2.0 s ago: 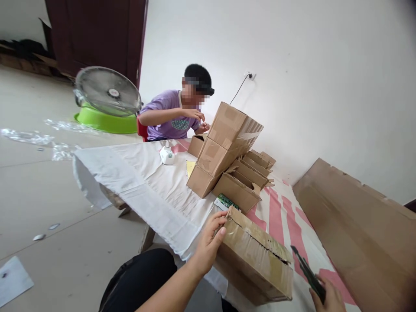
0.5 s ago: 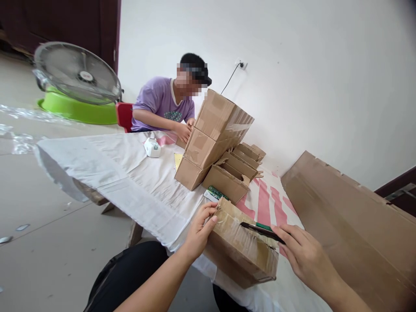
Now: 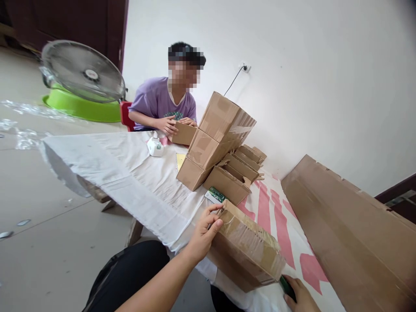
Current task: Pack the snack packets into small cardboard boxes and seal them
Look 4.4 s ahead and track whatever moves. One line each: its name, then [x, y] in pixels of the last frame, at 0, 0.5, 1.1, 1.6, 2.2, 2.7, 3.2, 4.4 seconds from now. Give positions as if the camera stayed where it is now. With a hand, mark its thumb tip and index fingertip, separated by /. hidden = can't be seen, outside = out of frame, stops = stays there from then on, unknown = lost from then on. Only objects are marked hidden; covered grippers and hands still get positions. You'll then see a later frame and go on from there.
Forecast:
small taped cardboard box: [245, 248] [243, 248] [240, 248] [240, 249] [240, 248] [239, 250] [243, 245] [252, 255]
left hand: [221, 219]/[218, 231] [222, 219]/[219, 230] [223, 219]/[220, 230] [222, 219]/[219, 231] [222, 219]/[218, 231] [221, 220]/[217, 232] [221, 219]/[217, 231] [227, 243]/[228, 239]
right hand: [287, 287]/[283, 273] [254, 224]/[250, 222] [245, 221]/[241, 227] [243, 220]/[240, 226] [246, 221]/[240, 218] [243, 224]/[240, 231] [265, 230]/[262, 232] unknown

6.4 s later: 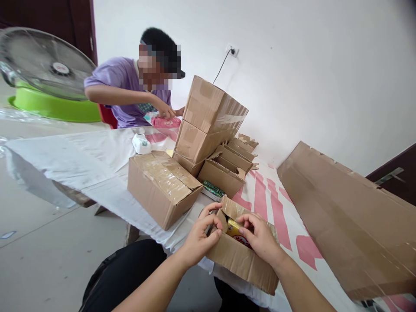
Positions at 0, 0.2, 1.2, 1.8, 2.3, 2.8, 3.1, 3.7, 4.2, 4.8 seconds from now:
right hand: [242, 230]/[238, 222] [242, 229]/[238, 219] [243, 228]/[238, 222] [243, 222]/[236, 218] [244, 218]/[237, 218] [245, 219]/[241, 223] [246, 223]/[243, 221] [294, 263]/[297, 265] [300, 304]/outside outside

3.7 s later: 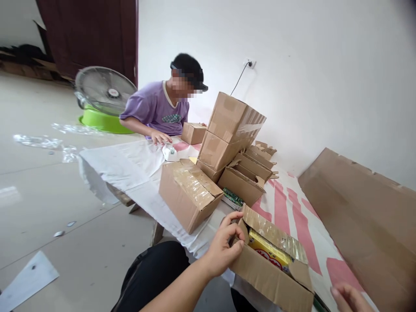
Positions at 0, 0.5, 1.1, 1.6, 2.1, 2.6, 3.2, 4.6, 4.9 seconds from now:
small taped cardboard box: [273, 264] [278, 265] [284, 260] [282, 263] [276, 254] [274, 262] [276, 266] [257, 242] [259, 232]
yellow snack box: [269, 251] [269, 251] [269, 251] [269, 251] [270, 248] [271, 246] [276, 256] hidden outside
left hand: [244, 242]/[244, 243] [246, 240]/[243, 245] [245, 237]/[243, 240] [246, 238]/[244, 242] [253, 266]/[240, 209] [254, 265]/[245, 210] [245, 279]/[239, 209] [229, 253]/[223, 207] [225, 232]/[220, 211]
right hand: [327, 289]/[330, 292] outside outside outside/[338, 311] [249, 262]/[246, 237] [271, 247]/[274, 238] [275, 264]/[266, 241] unknown

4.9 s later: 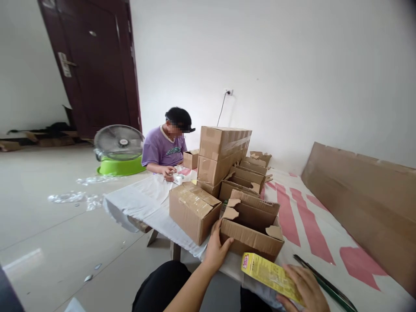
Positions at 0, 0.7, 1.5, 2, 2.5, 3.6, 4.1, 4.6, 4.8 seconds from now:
small taped cardboard box: [252, 227] [250, 220] [250, 220] [250, 220] [250, 220] [250, 220] [250, 220] [246, 216] [244, 215]
yellow snack box: [270, 276] [259, 266] [258, 261] [258, 262] [293, 289] [280, 259] [247, 240] [245, 239] [243, 237]
left hand: [229, 237]/[222, 220] [233, 245]/[238, 247] [231, 234]/[237, 234] unknown
right hand: [283, 294]/[286, 269] [268, 286]/[274, 273] [266, 285]/[274, 269] [267, 285]/[275, 268] unknown

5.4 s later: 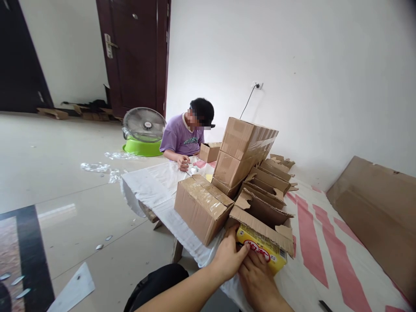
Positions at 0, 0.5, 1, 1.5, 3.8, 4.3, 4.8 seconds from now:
small taped cardboard box: [263, 223] [262, 215] [261, 212] [261, 213] [259, 197] stops
yellow snack box: [261, 250] [260, 241] [259, 239] [259, 237] [256, 211] stops
small taped cardboard box: [203, 208] [203, 208] [203, 208] [203, 208] [263, 262] [260, 260] [260, 257]
left hand: [246, 245]/[240, 225] [246, 241]/[240, 220] [245, 241]/[239, 223] [246, 241]/[239, 222] [233, 223]/[234, 232] [233, 221]/[242, 230] [234, 226]/[237, 227]
right hand: [238, 269]/[232, 256] [240, 258]/[232, 243] [244, 257]/[236, 242] [249, 251]/[244, 235] unknown

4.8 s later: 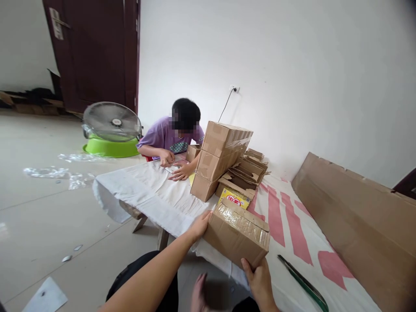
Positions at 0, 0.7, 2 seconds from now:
small taped cardboard box: [237, 234] [231, 232] [226, 230]
left hand: [215, 211]/[218, 213] [208, 206]/[210, 212] [214, 210]/[214, 209]
right hand: [244, 259]/[251, 252] [240, 265]/[246, 257] [238, 206]/[228, 200]

